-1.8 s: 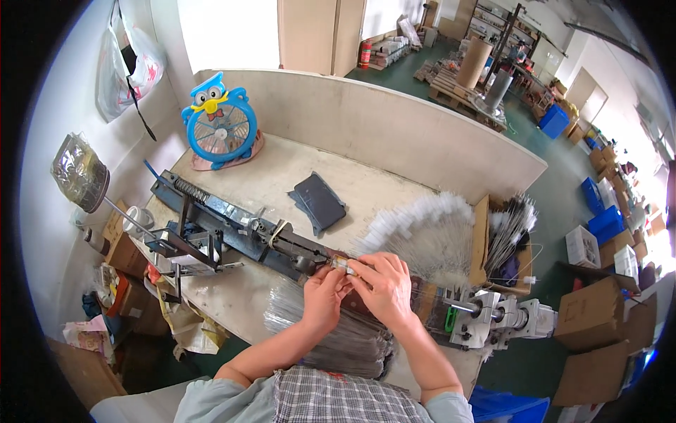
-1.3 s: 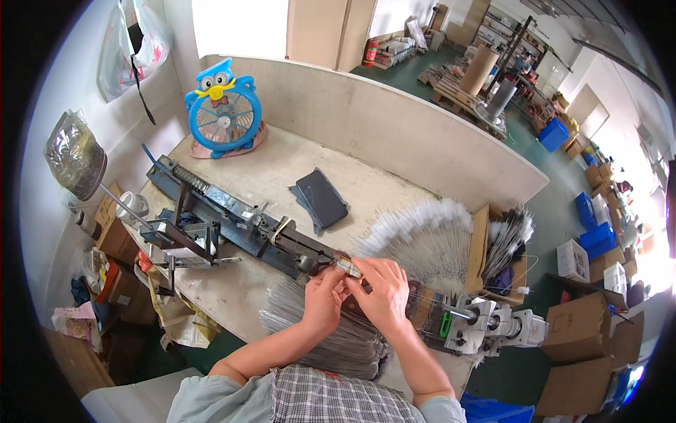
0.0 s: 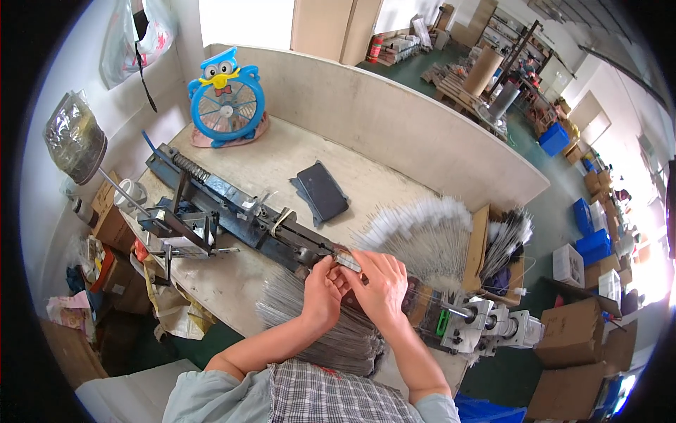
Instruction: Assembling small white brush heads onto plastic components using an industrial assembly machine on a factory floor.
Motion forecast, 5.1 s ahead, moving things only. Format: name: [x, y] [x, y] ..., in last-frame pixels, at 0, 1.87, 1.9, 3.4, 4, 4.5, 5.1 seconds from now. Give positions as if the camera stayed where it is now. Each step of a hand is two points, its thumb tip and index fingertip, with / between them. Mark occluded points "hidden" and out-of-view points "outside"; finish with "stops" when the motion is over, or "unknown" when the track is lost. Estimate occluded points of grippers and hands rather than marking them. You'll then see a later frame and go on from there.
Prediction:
small yellow comb tool: hidden [344, 272] [344, 272] [344, 272] [344, 272] [344, 272] [342, 288]
white-wrapped clamp handle: hidden [324, 290] [324, 290] [324, 290] [284, 268] [320, 289] [317, 283]
wire brush with white bristles: hidden hidden hidden hidden [335, 251] [347, 261] [347, 261]
left hand: [329, 259]/[343, 259] [253, 275]/[262, 272] [276, 276]/[283, 272] [401, 268]/[400, 264] [283, 256]/[301, 268] [325, 277]/[322, 282] [274, 260]/[275, 260]
right hand: [350, 270]/[357, 253] [387, 334]/[382, 327] [387, 334]/[382, 327] [405, 293]/[406, 288] [331, 259]/[336, 258] [355, 269]/[358, 261] [343, 290]/[346, 284]

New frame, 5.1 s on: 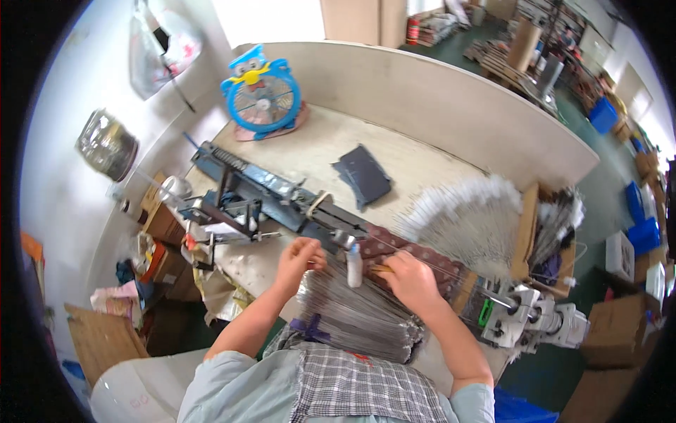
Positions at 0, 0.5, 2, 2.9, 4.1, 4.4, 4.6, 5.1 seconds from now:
small yellow comb tool: [380, 271] [379, 276] [387, 249] [394, 246] hidden hidden hidden hidden
left hand: [315, 243]/[316, 244] [260, 240]/[264, 243] [366, 239]/[387, 252] [378, 248]/[379, 246] stops
right hand: [382, 273]/[386, 267] [392, 279]/[389, 268] [392, 245]/[394, 239] [395, 258]/[396, 247] stops

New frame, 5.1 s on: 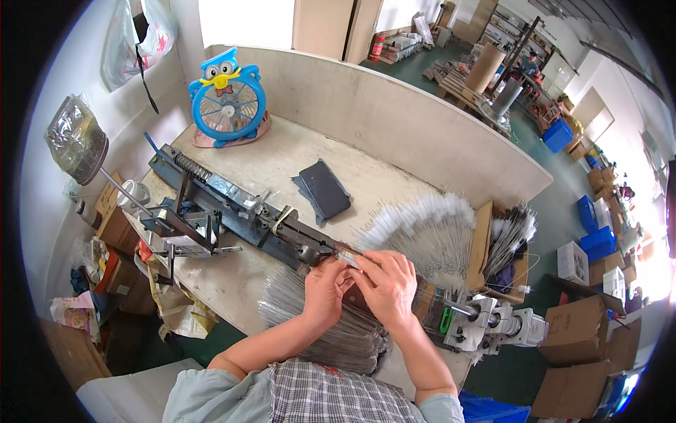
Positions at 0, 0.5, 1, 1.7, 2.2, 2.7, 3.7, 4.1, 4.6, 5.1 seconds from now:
small yellow comb tool: hidden [352, 260] [342, 271] stops
white-wrapped clamp handle: hidden hidden [331, 285] [331, 285] [339, 291] [289, 263] [289, 263] [289, 263] [289, 263] [332, 284]
wire brush with white bristles: [348, 258] [353, 263] [363, 264] [363, 264] [363, 264] [363, 264] hidden hidden hidden hidden
wire brush with white bristles: hidden hidden hidden hidden hidden hidden [391, 278] [398, 260] [338, 255] [336, 251]
left hand: [338, 261]/[343, 259] [311, 253]/[344, 259] [231, 260]/[240, 258] [212, 274]/[218, 272] [345, 270]/[353, 278] [330, 292]/[340, 309] [366, 327]/[378, 323] [338, 316]/[345, 309] [297, 276]/[306, 282] [329, 281]/[332, 296]
right hand: [358, 272]/[361, 259] [372, 279]/[374, 273] [365, 330]/[365, 324] [383, 323]/[382, 322] [380, 326]/[382, 325] [400, 321]/[398, 317] [431, 296]/[428, 284] [432, 298]/[434, 293] [332, 259]/[336, 258] [337, 259]/[343, 261]

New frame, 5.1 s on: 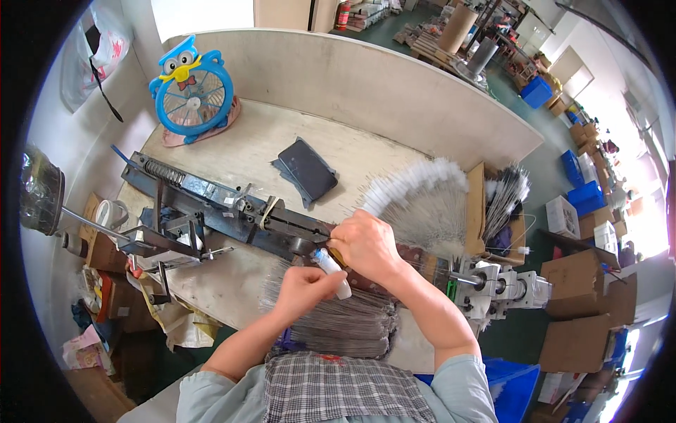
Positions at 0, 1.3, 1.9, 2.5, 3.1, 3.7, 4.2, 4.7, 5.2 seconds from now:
small yellow comb tool: [336, 255] [336, 255] [336, 255] [363, 282] [390, 275] [352, 249] [348, 245] [344, 241] hidden
white-wrapped clamp handle: [333, 273] [319, 268] stops
bunch of white-tipped wire brushes: [420, 203] [436, 178] [429, 179] [434, 189] stops
wire brush with white bristles: [332, 237] [350, 248] stops
left hand: [329, 268]/[333, 282] [232, 278]/[231, 273] [216, 257]/[224, 259] [333, 277]/[340, 280] [357, 253]/[361, 256] [333, 243]/[350, 252] [331, 245]/[342, 246] [341, 247]/[346, 242] [329, 245]/[341, 243]
right hand: [333, 243]/[339, 244] [419, 197]/[429, 195] [411, 215]/[405, 201] [372, 289]/[375, 281] [407, 272]/[404, 263] [361, 242]/[359, 236] [351, 251]/[352, 234] [358, 255]/[358, 241] [358, 254]/[356, 240]

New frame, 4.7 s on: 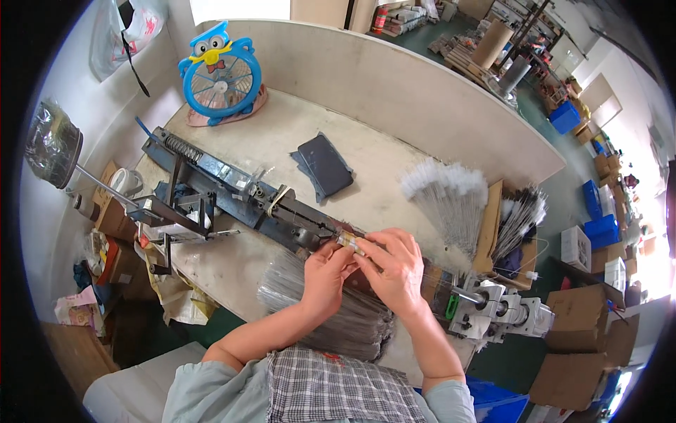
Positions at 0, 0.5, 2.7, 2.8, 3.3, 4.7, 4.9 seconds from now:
wire brush with white bristles: [348, 242] [350, 245] [365, 246] [365, 246] [365, 246] [362, 289] [371, 238]
left hand: [348, 246]/[353, 242] [335, 243]/[348, 242] [324, 251]/[341, 249] [297, 261]/[303, 252] [139, 245]/[149, 248] [432, 291]/[438, 278] [434, 273]/[436, 269]
right hand: [363, 257]/[364, 243] [363, 256]/[363, 241] [383, 278]/[387, 268] [391, 297]/[391, 288] [394, 314]/[394, 313] [401, 323]/[397, 313] [408, 324]/[405, 314]

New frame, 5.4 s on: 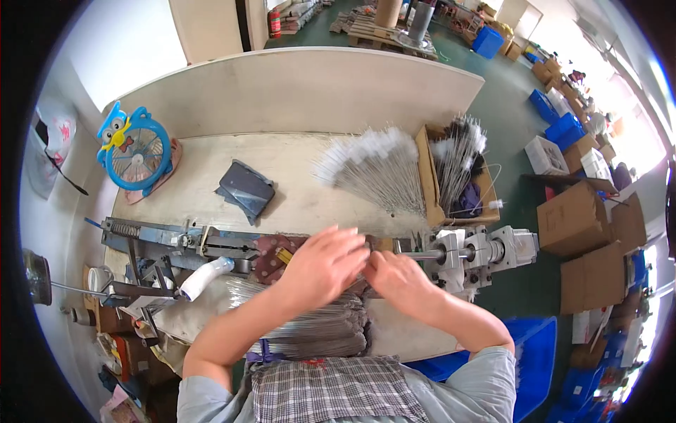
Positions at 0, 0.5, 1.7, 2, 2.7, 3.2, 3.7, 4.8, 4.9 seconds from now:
small yellow comb tool: [284, 256] [284, 256] [284, 256] [284, 256] [288, 270] [313, 242] [334, 258] [290, 250] [286, 255]
white-wrapped clamp handle: [205, 278] [205, 278] [272, 283] [267, 277] [266, 282] [266, 282] [266, 282] hidden hidden
wire brush with white bristles: hidden [348, 215] [269, 246] [280, 248] [280, 248] [280, 248] [317, 249] [278, 250] [276, 252]
left hand: [357, 267]/[364, 253] [288, 307]/[288, 300] [280, 276]/[279, 276] [290, 276]/[284, 277] [183, 292]/[191, 293] [262, 289]/[268, 290] [315, 258]/[320, 256] [256, 254]/[286, 251] [255, 255]/[281, 249]
right hand: [380, 278]/[377, 273] [393, 247]/[391, 243] [275, 250]/[275, 246] [300, 277]/[293, 269] [300, 271]/[293, 262] [328, 246]/[323, 235] [342, 257]/[336, 246] [288, 257]/[289, 240] [279, 261]/[280, 241]

